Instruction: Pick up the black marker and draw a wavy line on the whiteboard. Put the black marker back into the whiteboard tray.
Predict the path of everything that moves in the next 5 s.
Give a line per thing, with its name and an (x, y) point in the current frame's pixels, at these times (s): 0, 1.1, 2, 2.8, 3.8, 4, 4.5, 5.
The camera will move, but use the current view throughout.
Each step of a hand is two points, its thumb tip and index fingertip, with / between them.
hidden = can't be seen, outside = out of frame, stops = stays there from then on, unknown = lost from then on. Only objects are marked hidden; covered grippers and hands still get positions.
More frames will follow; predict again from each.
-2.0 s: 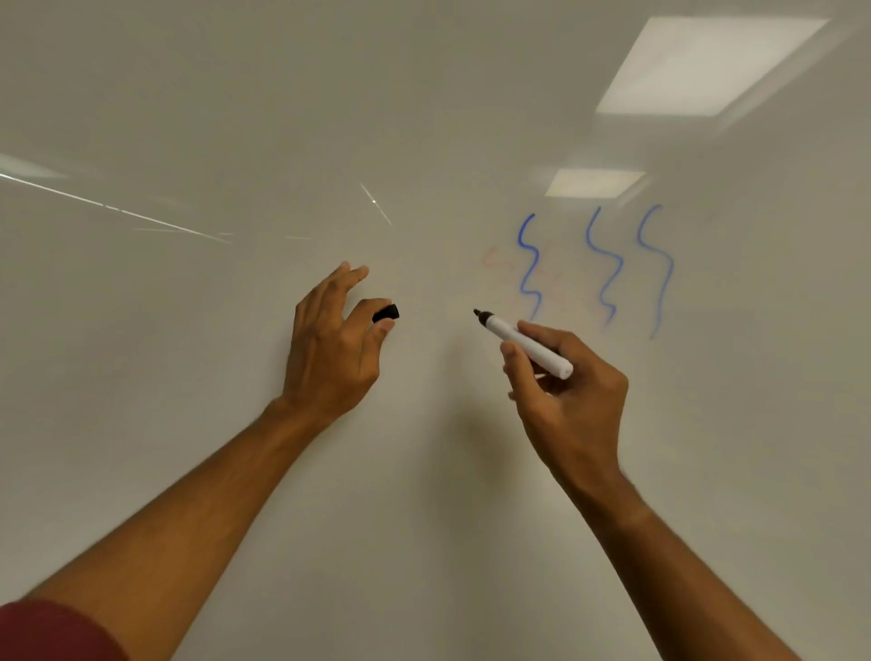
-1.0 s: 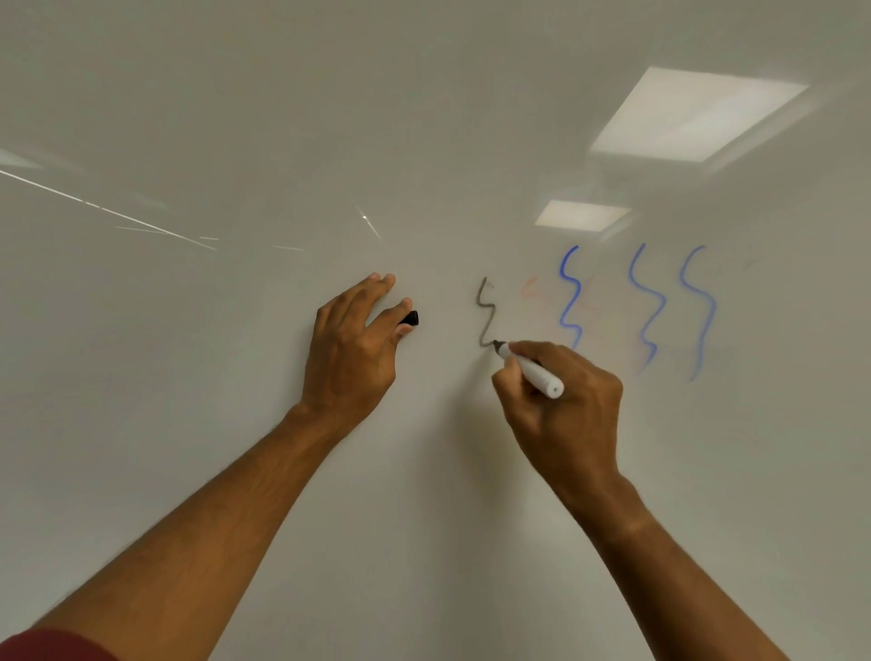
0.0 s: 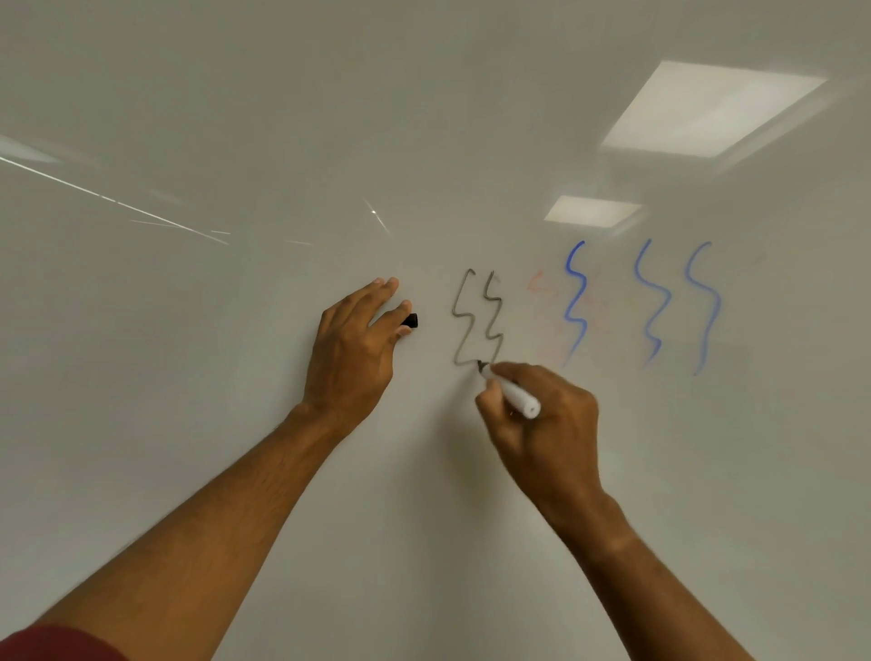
black marker: (509, 390) (590, 635) outside outside outside outside outside outside
black marker cap: (410, 320) (489, 597) outside outside outside outside outside outside
left hand: (395, 330)/(398, 304) (489, 606)/(488, 581) outside outside outside outside outside outside
right hand: (485, 397)/(480, 401) (590, 649)/(590, 628) outside outside outside outside outside outside

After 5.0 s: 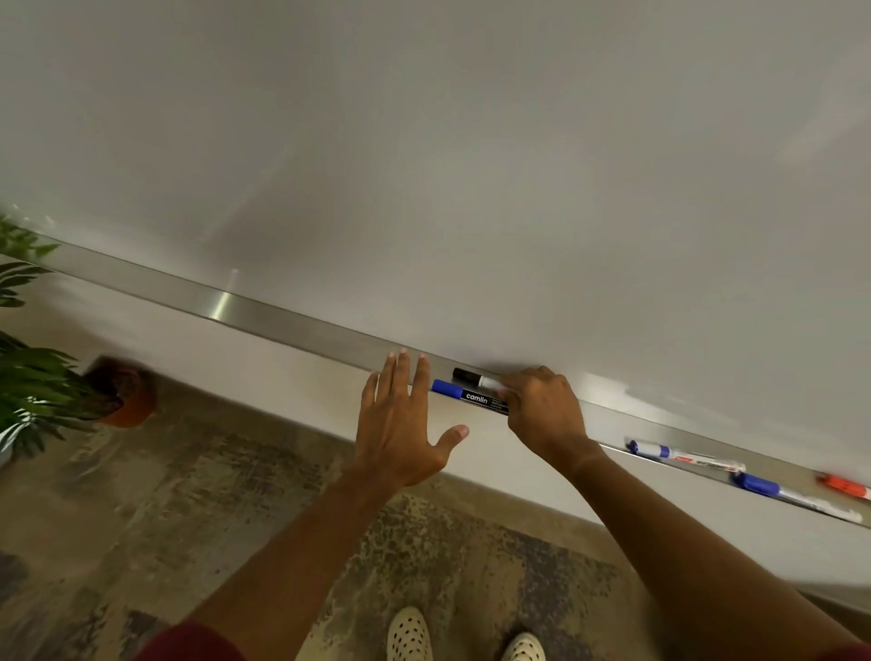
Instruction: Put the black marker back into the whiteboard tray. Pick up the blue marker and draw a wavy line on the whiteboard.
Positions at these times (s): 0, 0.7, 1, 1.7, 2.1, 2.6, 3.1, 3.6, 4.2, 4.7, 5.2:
blue marker with silver barrel: (799, 497) (799, 497) (799, 497) (799, 497) (799, 497) (799, 497) (800, 499) (859, 511) outside outside outside
blue marker cap: (758, 485) (758, 485) (758, 485) (758, 485) (758, 485) (758, 485) (769, 489) (814, 495) outside outside outside
left hand: (466, 424)/(421, 353) (479, 423)/(436, 354) (484, 436)/(444, 356) (608, 505)/(582, 399) (752, 557)/(722, 452) (815, 543)/(789, 465) (783, 504)/(784, 469) (819, 503)/(834, 480) outside outside outside
right hand: (515, 392)/(510, 400) (510, 399)/(496, 390) (488, 420)/(505, 391) (613, 486)/(644, 433) (768, 548)/(777, 487) (821, 542)/(830, 508) (813, 511)/(796, 487) (860, 516)/(844, 497) outside outside outside

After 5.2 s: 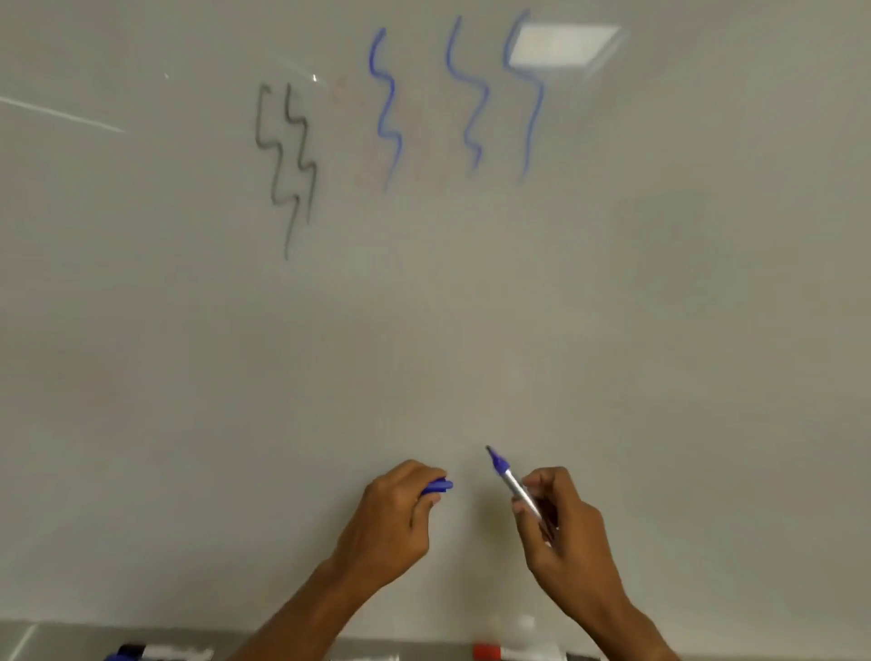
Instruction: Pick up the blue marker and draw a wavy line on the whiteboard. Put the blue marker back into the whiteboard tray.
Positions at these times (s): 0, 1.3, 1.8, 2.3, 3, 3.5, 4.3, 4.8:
blue marker with silver barrel: (523, 495) (450, 77) (468, 193) (532, 95) (601, 63) (587, 220) (497, 444) (490, 555)
blue marker cap: (437, 487) (248, 164) (247, 166) (248, 166) (247, 167) (246, 166) (386, 433) (413, 535)
left hand: (433, 483)/(444, 468) (248, 172)/(233, 143) (248, 176)/(233, 145) (249, 175)/(234, 146) (247, 177)/(234, 148) (246, 171)/(235, 148) (389, 448)/(387, 425) (413, 545)/(415, 527)
right hand: (522, 497)/(517, 484) (428, 61)/(424, 74) (460, 161)/(453, 170) (514, 73)/(510, 92) (584, 43)/(573, 47) (567, 202)/(563, 217) (486, 447)/(486, 437) (484, 564)/(481, 547)

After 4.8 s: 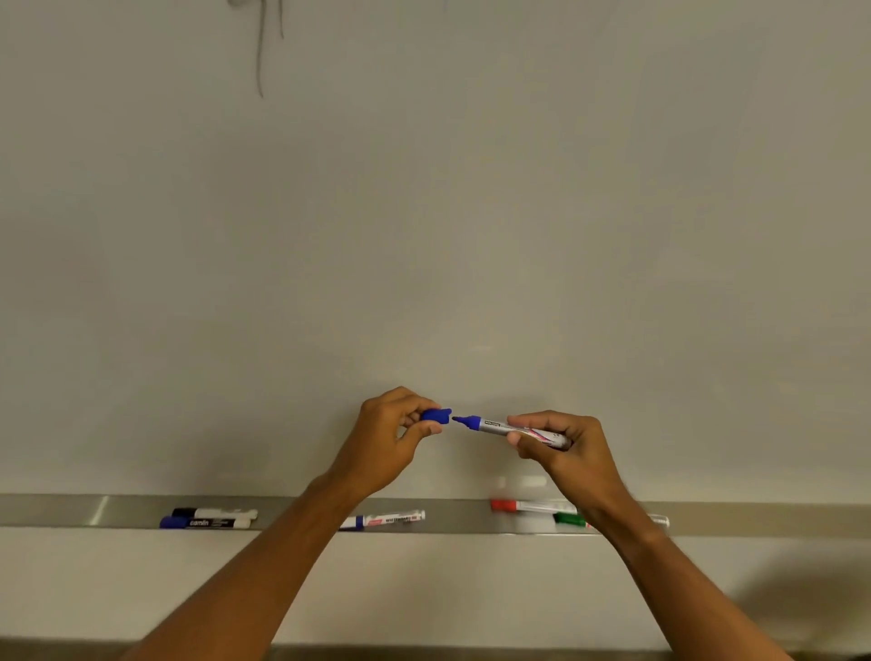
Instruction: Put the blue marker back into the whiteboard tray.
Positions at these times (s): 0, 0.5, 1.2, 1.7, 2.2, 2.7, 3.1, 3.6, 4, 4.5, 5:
blue marker with silver barrel: (514, 431) (500, 456) (493, 494) (464, 497) (366, 501) (209, 518) (215, 495) (219, 504) (215, 503) (212, 502) (218, 505)
blue marker cap: (435, 416) (453, 452) (455, 493) (419, 498) (319, 508) (174, 523) (190, 494) (194, 505) (192, 505) stops
left hand: (437, 424)/(438, 408) (451, 457)/(456, 446) (452, 493)/(455, 482) (418, 503)/(417, 488) (300, 513)/(295, 498) (153, 524)/(162, 512) (162, 494)/(175, 485) (156, 510)/(180, 496) (154, 506)/(165, 509) (153, 508)/(163, 512) (190, 542)/(183, 480)
right hand: (510, 439)/(506, 424) (502, 465)/(497, 450) (497, 493)/(489, 482) (481, 498)/(479, 485) (400, 497)/(386, 488) (249, 512)/(237, 509) (252, 502)/(241, 496) (247, 509)/(239, 503) (258, 517)/(244, 521) (244, 514)/(239, 508) (195, 536)/(250, 484)

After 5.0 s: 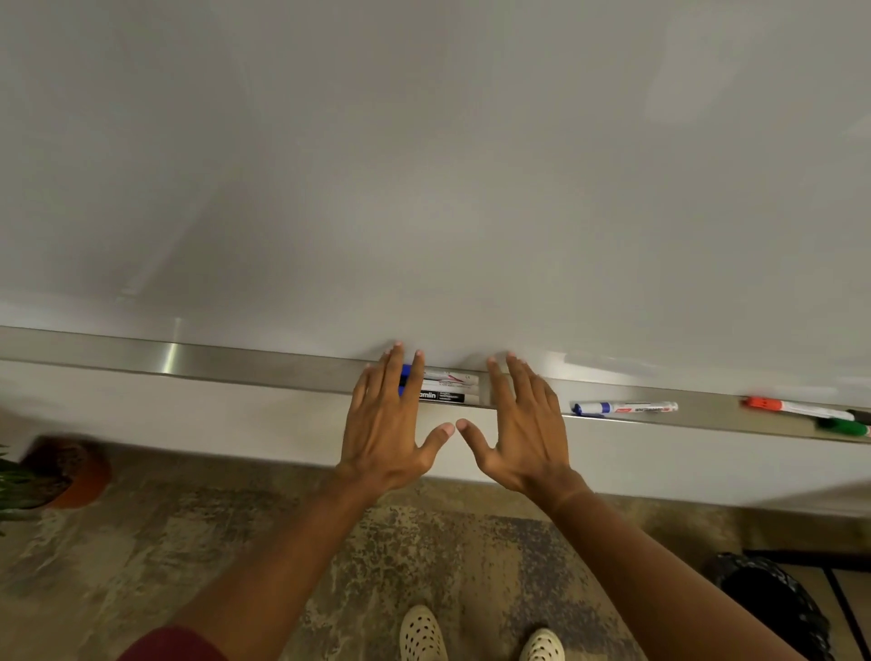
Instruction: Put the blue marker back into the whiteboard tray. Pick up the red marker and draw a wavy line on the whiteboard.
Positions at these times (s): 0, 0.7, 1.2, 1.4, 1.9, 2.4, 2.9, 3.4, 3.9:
red marker: (800, 409) (800, 409) (800, 409) (800, 409) (789, 414) (828, 431) outside outside outside
red marker cap: (764, 403) (764, 403) (764, 403) (764, 403) (758, 411) (794, 426) outside outside outside
left hand: (456, 423)/(421, 352) (692, 493)/(651, 398) (849, 506)/(818, 416) (837, 481)/(805, 398) (797, 443)/(771, 388) (803, 438)/(800, 416) outside outside outside
right hand: (463, 417)/(496, 362) (703, 477)/(730, 405) outside (859, 451)/(860, 412) (822, 437)/(795, 417) (832, 443)/(823, 427) outside outside outside

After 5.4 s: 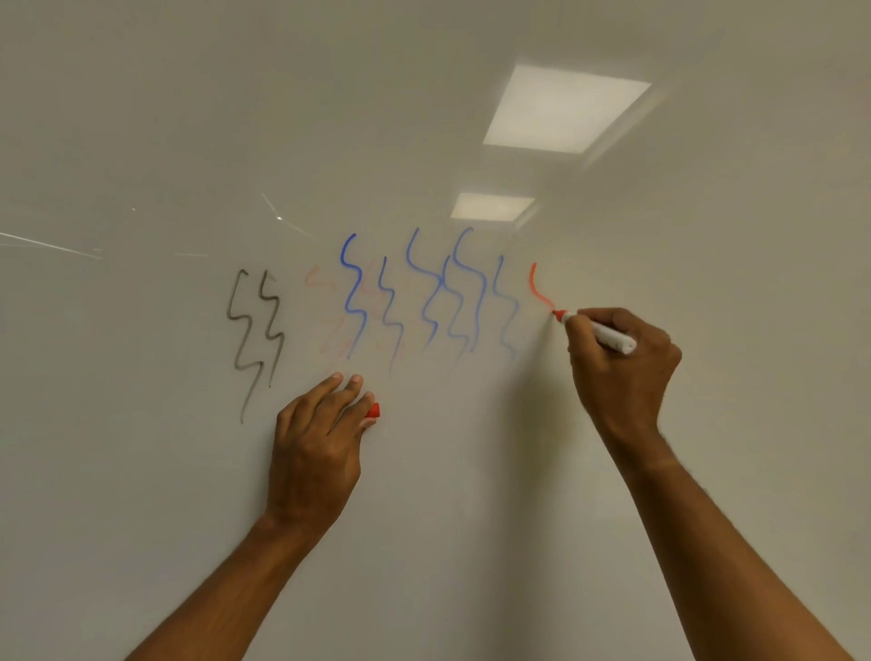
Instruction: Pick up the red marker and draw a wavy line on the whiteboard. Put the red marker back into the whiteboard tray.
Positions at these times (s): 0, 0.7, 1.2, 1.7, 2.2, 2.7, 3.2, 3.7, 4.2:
red marker: (596, 331) (609, 299) (652, 340) (667, 357) (621, 476) outside outside outside outside
red marker cap: (373, 410) (372, 411) (372, 413) (372, 412) (383, 461) outside outside outside outside
left hand: (363, 416)/(362, 395) (364, 417)/(361, 394) (367, 418)/(362, 396) (368, 418)/(361, 395) (380, 478)/(378, 460) outside outside outside outside
right hand: (572, 325)/(564, 331) (595, 287)/(586, 286) (631, 319)/(623, 317) (652, 347)/(640, 350) (603, 475)/(603, 475) outside outside outside outside

